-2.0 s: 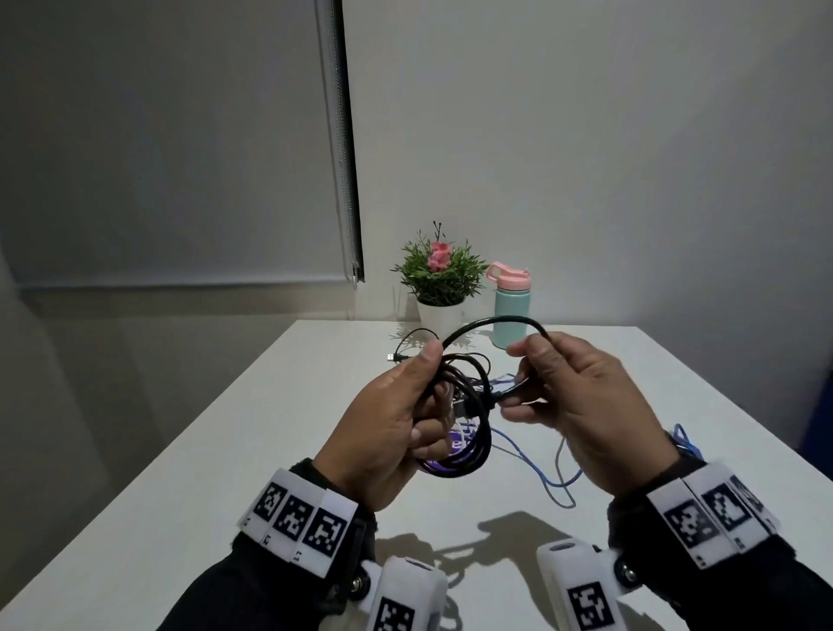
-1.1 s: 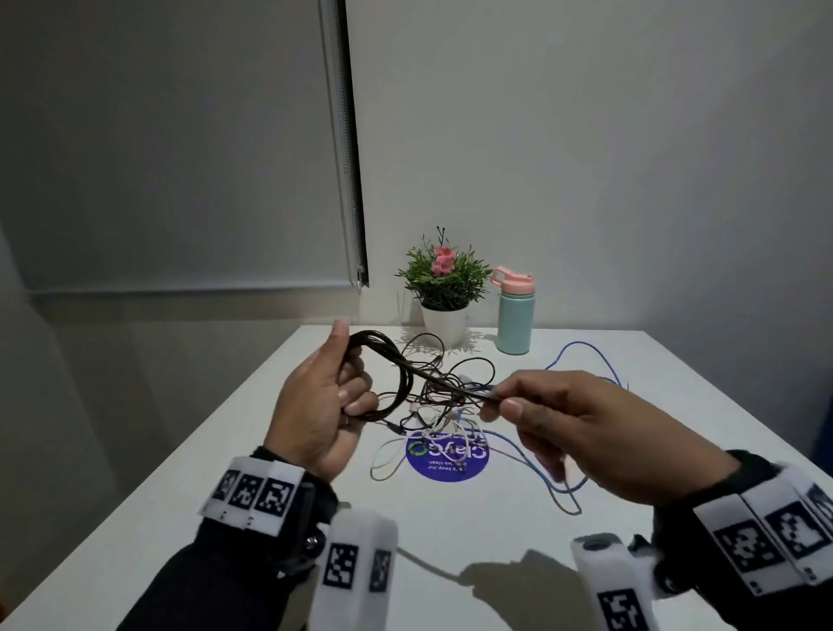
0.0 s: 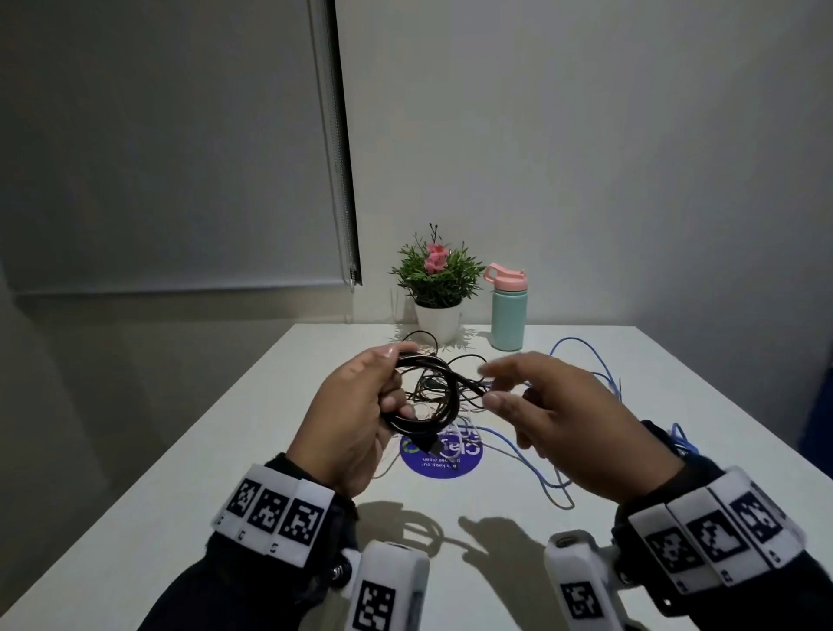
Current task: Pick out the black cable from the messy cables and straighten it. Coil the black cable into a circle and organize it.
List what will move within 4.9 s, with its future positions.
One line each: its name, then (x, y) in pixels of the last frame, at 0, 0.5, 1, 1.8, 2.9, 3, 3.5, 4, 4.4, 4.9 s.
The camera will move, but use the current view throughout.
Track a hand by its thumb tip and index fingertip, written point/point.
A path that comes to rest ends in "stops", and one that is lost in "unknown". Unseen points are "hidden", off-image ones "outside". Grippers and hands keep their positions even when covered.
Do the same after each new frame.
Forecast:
thick black cable: (424, 393) (445, 384) (453, 387) (463, 392) (621, 458) (635, 488) (642, 490) (650, 491) stops
white cable: (445, 436) (445, 436) (445, 436) (445, 436) (445, 436) (445, 436) (398, 436) (379, 425) (429, 505) (428, 511)
left hand: (393, 351)/(423, 349) (396, 345)/(426, 337) (415, 343)/(441, 339) (421, 347)/(446, 350) (412, 481)/(414, 492) (398, 474)/(403, 485) (381, 466)/(391, 472) (387, 463)/(383, 464) (450, 506)/(456, 505) (394, 469)/(390, 483)
right hand: (483, 397)/(475, 372) (487, 369)/(469, 389) (466, 391)/(468, 372) (488, 372)/(472, 362) (629, 429)/(611, 432) (632, 447)/(619, 449) (434, 463)/(437, 417) (461, 398)/(458, 424) (507, 461)/(496, 494) (546, 465)/(547, 492)

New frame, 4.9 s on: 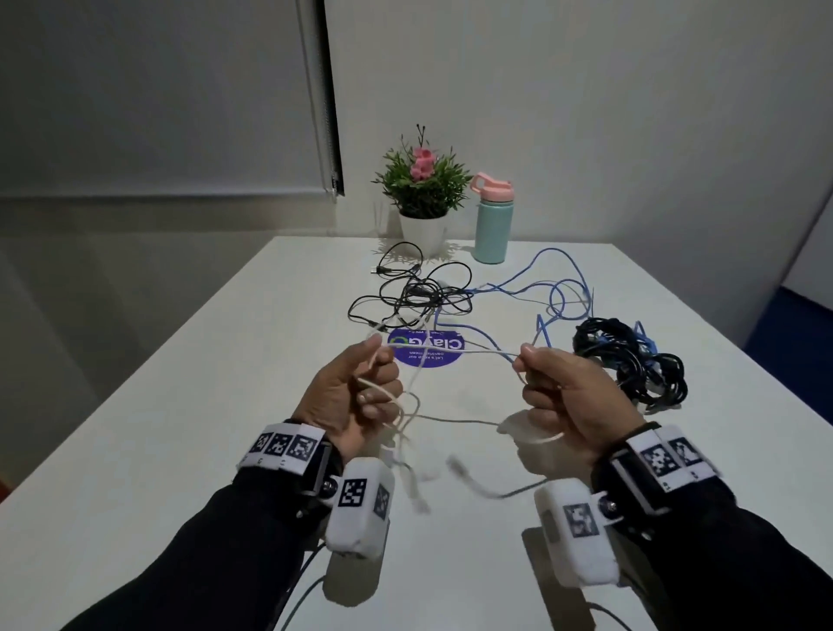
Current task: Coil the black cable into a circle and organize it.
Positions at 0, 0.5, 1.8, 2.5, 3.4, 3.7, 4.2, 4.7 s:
white cable: (423, 354) (407, 339) (448, 353) (440, 351) (459, 399) (455, 384) (452, 407) (509, 414)
left hand: (388, 341)/(382, 358) (367, 336)/(380, 329) (355, 343)/(350, 361) (370, 327)/(360, 316) (407, 312)/(401, 329) (360, 287)/(343, 291) (432, 330)/(421, 347) (479, 338)/(511, 344)
right hand: (523, 345)/(522, 365) (550, 343)/(539, 320) (548, 322)/(541, 343) (541, 329)/(527, 333) (522, 374)/(510, 380) (581, 353)/(571, 342) (500, 356)/(502, 297) (479, 364)/(462, 370)

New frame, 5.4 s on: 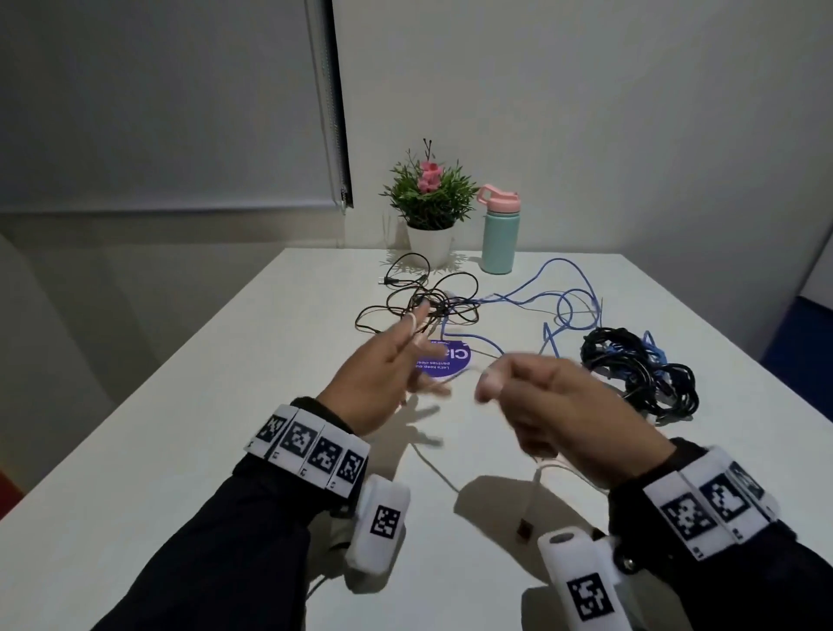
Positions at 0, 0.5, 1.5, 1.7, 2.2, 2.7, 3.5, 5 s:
white cable: (456, 373) (456, 373) (452, 375) (493, 377) (428, 374) (460, 393) (502, 388) (485, 392)
left hand: (425, 331)/(431, 301) (449, 317)/(489, 313) (433, 316)/(455, 300) (482, 345)/(502, 393) (428, 317)/(450, 311) (463, 334)/(424, 384) (483, 381)/(497, 378) (476, 350)/(469, 378)
right hand: (483, 384)/(485, 399) (468, 400)/(458, 428) (464, 403)/(464, 430) (504, 352)/(508, 375) (450, 409)/(451, 433) (481, 368)/(460, 355) (513, 354)/(499, 368) (484, 396)/(495, 409)

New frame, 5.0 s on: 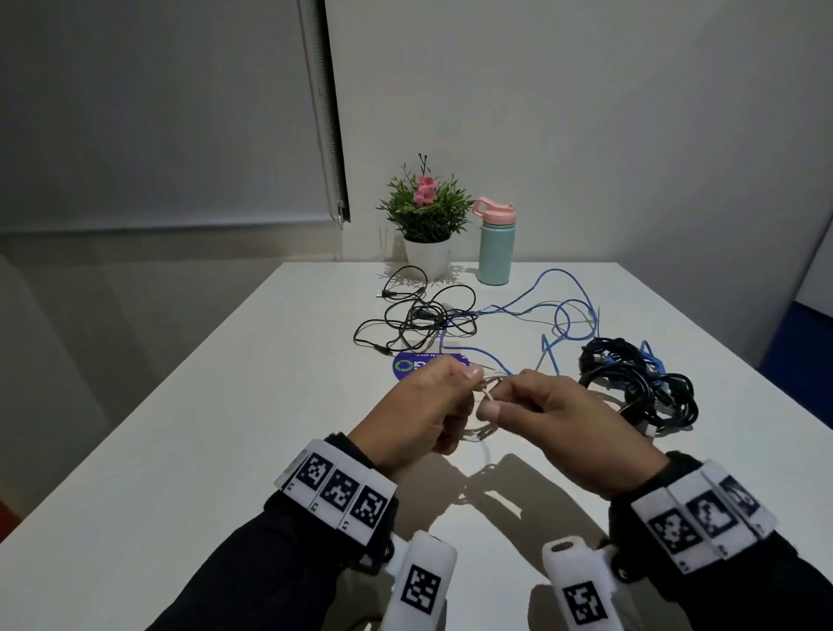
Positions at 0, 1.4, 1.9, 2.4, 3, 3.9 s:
white cable: (484, 406) (464, 391) (476, 386) (484, 405) (502, 437) (464, 393)
left hand: (474, 364)/(467, 393) (465, 365)/(469, 391) (471, 361)/(481, 384) (463, 369)/(475, 393) (472, 392)/(488, 420) (454, 359)/(460, 385)
right hand: (482, 410)/(494, 423) (496, 384)/(494, 380) (490, 407)/(493, 417) (519, 361)/(525, 385) (512, 371)/(513, 389) (491, 398)/(484, 398)

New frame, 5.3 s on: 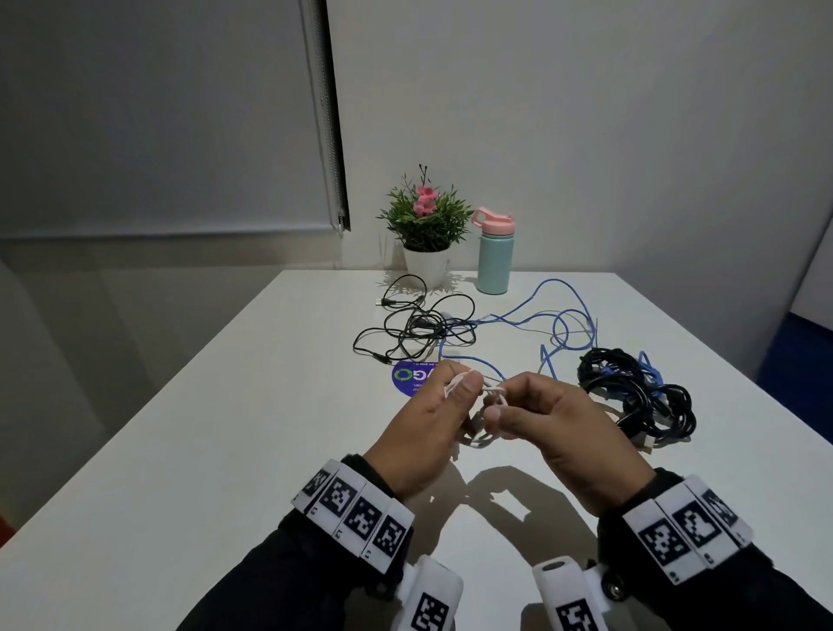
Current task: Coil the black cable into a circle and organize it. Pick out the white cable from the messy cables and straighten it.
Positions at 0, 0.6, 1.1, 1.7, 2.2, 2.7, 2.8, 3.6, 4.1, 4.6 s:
white cable: (479, 409) (467, 413) (470, 412) (480, 405) (471, 409) (474, 421) (481, 422) (528, 476) stops
long blue cable: (548, 323) (548, 323) (548, 323) (548, 323) (548, 323) (548, 323) (548, 323) (548, 323) (432, 336) (423, 244)
left hand: (474, 372)/(481, 392) (463, 360)/(463, 382) (454, 360)/(463, 382) (468, 372)/(475, 379) (454, 362)/(450, 376) (457, 380)/(422, 397) (465, 382)/(445, 398) (389, 386)/(395, 393) (392, 386)/(394, 395) (397, 378)/(390, 347)
right hand: (484, 415)/(489, 409) (489, 404)/(475, 402) (497, 399)/(469, 393) (491, 400)/(490, 383) (484, 409)/(486, 429) (485, 427)/(472, 414) (492, 429)/(478, 417) (494, 347)/(497, 350) (448, 330)/(458, 342) (519, 119)/(499, 155)

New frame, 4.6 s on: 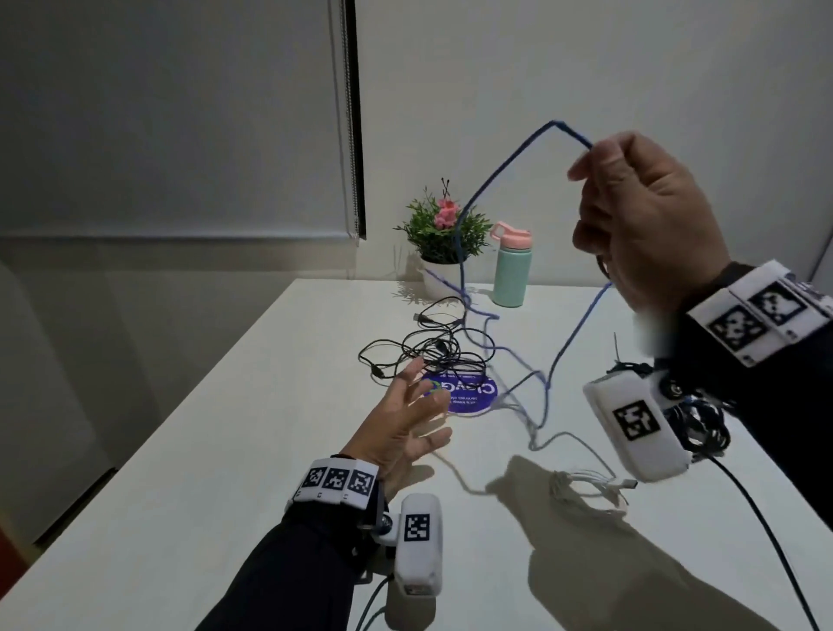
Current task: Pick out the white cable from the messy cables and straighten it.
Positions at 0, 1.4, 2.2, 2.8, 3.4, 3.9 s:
long blue cable: (508, 260) (526, 353) (528, 387) (538, 409) (592, 354) (576, 320)
left hand: (444, 392)/(428, 359) (349, 355)/(376, 379) (311, 369)/(339, 389) (310, 369)/(341, 390) (428, 316)/(480, 320) (485, 277)/(473, 272)
right hand: (600, 141)/(580, 175) (445, 466)/(420, 412) (549, 301)/(537, 315) (547, 347)/(559, 289) (464, 386)/(456, 375) (552, 287)/(546, 311)

